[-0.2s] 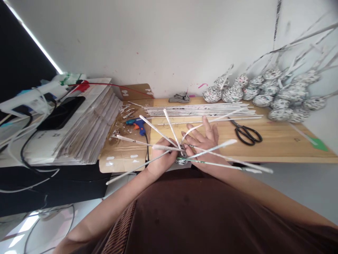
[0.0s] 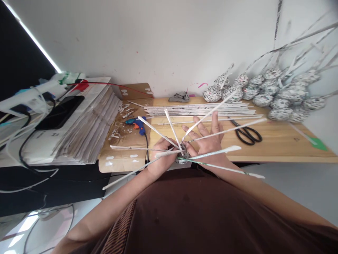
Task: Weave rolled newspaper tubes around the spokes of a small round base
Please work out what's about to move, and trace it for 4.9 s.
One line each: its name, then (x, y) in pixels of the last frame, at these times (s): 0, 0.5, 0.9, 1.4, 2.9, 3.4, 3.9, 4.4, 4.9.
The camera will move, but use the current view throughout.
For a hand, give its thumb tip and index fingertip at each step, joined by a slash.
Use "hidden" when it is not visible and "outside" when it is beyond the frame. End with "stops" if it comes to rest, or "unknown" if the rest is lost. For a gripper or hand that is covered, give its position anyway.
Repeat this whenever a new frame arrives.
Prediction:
right hand: (187, 142)/(184, 129) (188, 136)/(185, 135) (185, 149)/(183, 139) (188, 147)/(186, 147) (192, 152)/(184, 149) (194, 149)/(187, 150) (190, 147)/(184, 147) (190, 155)/(184, 158) (189, 155)/(184, 156)

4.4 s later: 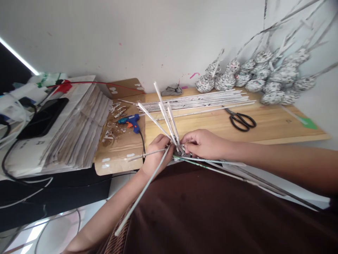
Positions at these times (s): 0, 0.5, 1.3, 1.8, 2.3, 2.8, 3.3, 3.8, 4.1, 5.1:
small woven newspaper base with spokes: (178, 151) (179, 153) (173, 148) (172, 149) (174, 148) (174, 150) (175, 150) (176, 150) (177, 148) (178, 148)
left hand: (172, 144)/(175, 145) (173, 145)/(178, 146) (169, 141)/(169, 142) (169, 140)/(170, 142) (171, 143)/(173, 142) (173, 142)/(175, 141) (174, 145)/(177, 144) (175, 145)/(178, 142) (174, 144)/(176, 141) (173, 144)/(173, 138)
right hand: (187, 148)/(182, 151) (186, 148)/(181, 149) (181, 147)/(173, 149) (171, 142)/(177, 157) (177, 141)/(176, 140) (181, 144)/(178, 142) (180, 144)/(178, 141) (183, 146)/(179, 138) (186, 142)/(180, 135) (185, 139)/(179, 139)

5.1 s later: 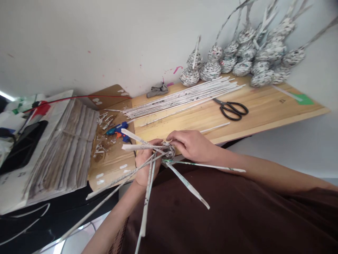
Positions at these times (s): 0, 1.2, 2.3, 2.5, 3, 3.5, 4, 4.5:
left hand: (163, 148)/(162, 142) (163, 147)/(167, 147) (168, 150)/(172, 149) (167, 147)/(171, 146) (164, 144)/(170, 142) (161, 146)/(161, 138) (162, 146)/(164, 143) (160, 145)/(161, 144)
right hand: (173, 142)/(167, 142) (172, 135)/(171, 137) (168, 142)/(173, 141) (163, 138)/(171, 136) (157, 135)/(164, 135) (159, 137)/(164, 137) (165, 141)/(165, 136) (169, 146)/(164, 141)

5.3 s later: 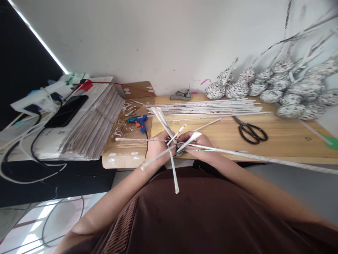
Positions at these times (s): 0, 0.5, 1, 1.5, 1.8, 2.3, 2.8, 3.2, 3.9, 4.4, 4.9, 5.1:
left hand: (174, 141)/(176, 139) (174, 141)/(174, 139) (168, 143)/(169, 133) (178, 142)/(176, 142) (172, 140)/(174, 140) (172, 142)/(176, 143) (174, 142)/(177, 143) stops
right hand: (178, 146)/(180, 142) (180, 145)/(179, 143) (181, 144)/(179, 142) (180, 146)/(177, 142) (181, 141)/(181, 142) (182, 142)/(181, 140) (181, 141)/(179, 139) (181, 138)/(183, 141) (182, 141)/(183, 142) (182, 146)/(181, 145) stops

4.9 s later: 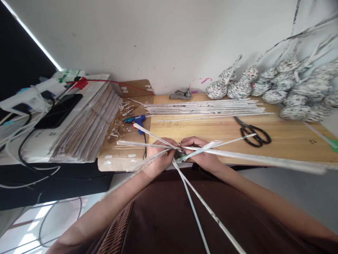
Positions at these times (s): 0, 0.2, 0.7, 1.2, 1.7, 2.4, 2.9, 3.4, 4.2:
left hand: (174, 146)/(177, 147) (175, 146)/(177, 148) (173, 146)/(175, 147) (172, 147)/(175, 149) (177, 150)/(177, 150) (175, 146)/(179, 147) (175, 146)/(181, 147) (178, 147)/(184, 152) (181, 150)/(182, 152)
right hand: (181, 150)/(183, 147) (182, 149)/(182, 148) (184, 155)/(185, 144) (190, 139)/(188, 145) (176, 151)/(178, 148) (183, 144)/(187, 139) (183, 143)/(184, 138) (186, 140)/(188, 138) (186, 141)/(189, 140)

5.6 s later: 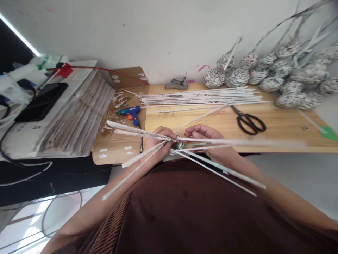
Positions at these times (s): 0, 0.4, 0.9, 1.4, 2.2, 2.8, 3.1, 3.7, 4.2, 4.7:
left hand: (172, 138)/(175, 139) (173, 139)/(175, 139) (173, 139)/(175, 138) (175, 140)/(176, 139) (172, 138)/(175, 139) (172, 136)/(175, 137) (172, 135)/(174, 136) (171, 136)/(176, 125) (175, 135)/(177, 125) (174, 133)/(175, 134)
right hand: (191, 134)/(188, 132) (187, 142)/(185, 144) (181, 139)/(182, 138) (174, 132)/(177, 130) (180, 143)/(179, 140) (182, 135)/(181, 137) (178, 134)/(179, 130) (177, 138)/(177, 135) (172, 136)/(175, 133) (180, 135)/(176, 133)

